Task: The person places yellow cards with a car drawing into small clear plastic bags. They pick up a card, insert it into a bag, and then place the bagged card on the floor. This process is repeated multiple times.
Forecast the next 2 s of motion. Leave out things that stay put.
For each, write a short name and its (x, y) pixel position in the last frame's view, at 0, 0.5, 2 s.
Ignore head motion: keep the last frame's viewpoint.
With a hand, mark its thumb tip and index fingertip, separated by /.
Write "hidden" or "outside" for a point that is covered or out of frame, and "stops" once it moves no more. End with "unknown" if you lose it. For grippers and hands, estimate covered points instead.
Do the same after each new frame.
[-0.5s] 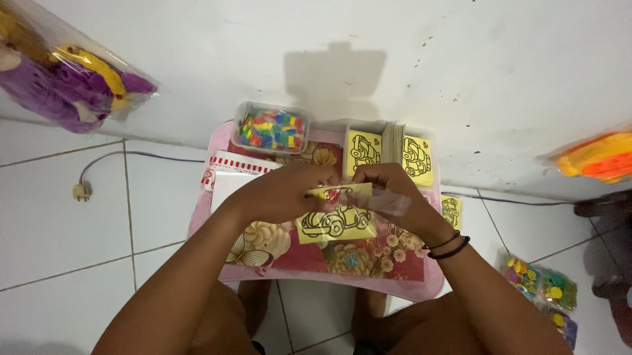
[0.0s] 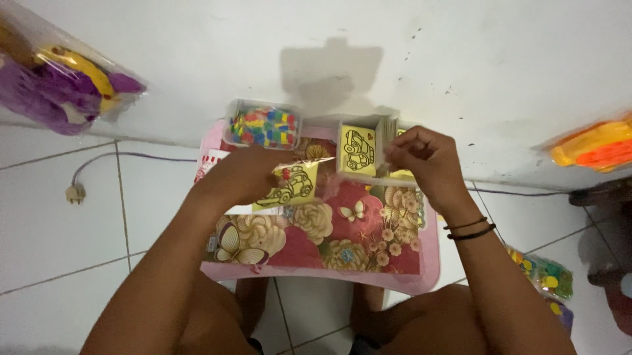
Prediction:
yellow card with car drawing: (289, 186) (267, 219) (264, 201)
small clear plastic bag: (318, 178) (295, 198) (299, 190)
left hand: (278, 176)/(300, 154) (260, 207)/(279, 195) (245, 195)/(270, 174)
right hand: (386, 153)/(388, 145) (352, 190)/(343, 178) (347, 130)/(345, 128)

